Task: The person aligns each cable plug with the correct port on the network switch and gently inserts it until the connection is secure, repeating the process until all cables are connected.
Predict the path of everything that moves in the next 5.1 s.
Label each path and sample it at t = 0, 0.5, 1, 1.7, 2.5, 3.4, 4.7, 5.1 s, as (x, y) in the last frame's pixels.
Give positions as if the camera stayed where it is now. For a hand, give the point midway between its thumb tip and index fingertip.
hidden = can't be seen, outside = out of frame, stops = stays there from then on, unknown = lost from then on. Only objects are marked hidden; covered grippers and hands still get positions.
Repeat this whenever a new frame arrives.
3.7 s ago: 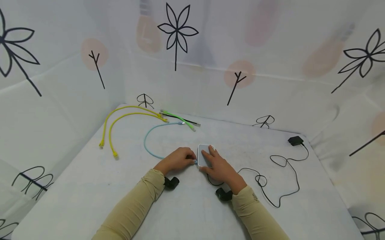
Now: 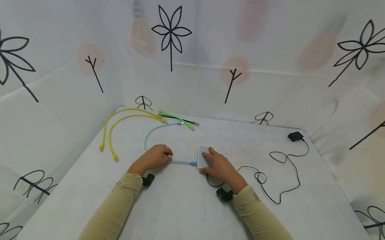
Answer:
yellow ethernet cable: (119, 120) (119, 120) (119, 120) (119, 120) (119, 121) (119, 124) (117, 133) (117, 133)
left hand: (177, 159) (162, 156) (146, 154) (130, 153) (118, 156) (130, 153) (146, 146) (148, 146)

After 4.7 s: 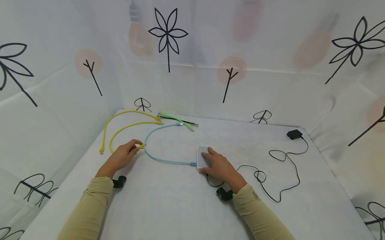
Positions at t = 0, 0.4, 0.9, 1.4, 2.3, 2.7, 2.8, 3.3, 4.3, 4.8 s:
yellow ethernet cable: (115, 134) (116, 134) (117, 135) (118, 136) (121, 137) (122, 137) (123, 137) (126, 140) (131, 142) (132, 143)
left hand: (145, 147) (147, 147) (151, 148) (160, 149) (167, 152) (172, 153) (173, 153) (183, 155) (193, 159) (195, 160)

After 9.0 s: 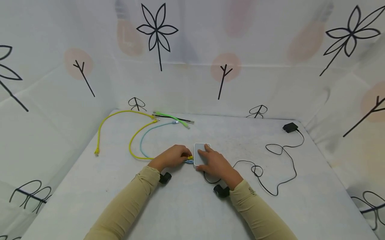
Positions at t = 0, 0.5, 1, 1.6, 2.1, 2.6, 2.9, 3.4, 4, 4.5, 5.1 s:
yellow ethernet cable: (109, 116) (109, 116) (109, 116) (109, 116) (109, 116) (109, 116) (109, 116) (109, 116) (109, 116) (109, 119) (106, 124)
left hand: (194, 158) (189, 158) (176, 157) (160, 157) (146, 155) (133, 151) (125, 149) (113, 150) (104, 153) (111, 153) (119, 154)

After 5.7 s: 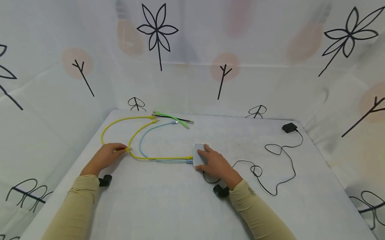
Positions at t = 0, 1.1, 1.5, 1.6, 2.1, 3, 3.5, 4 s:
yellow ethernet cable: (105, 129) (104, 134) (108, 134) (109, 134) (112, 135) (118, 138) (121, 139) (122, 140)
left hand: (131, 150) (146, 148) (153, 146) (155, 146) (165, 148) (178, 150) (183, 151) (185, 152)

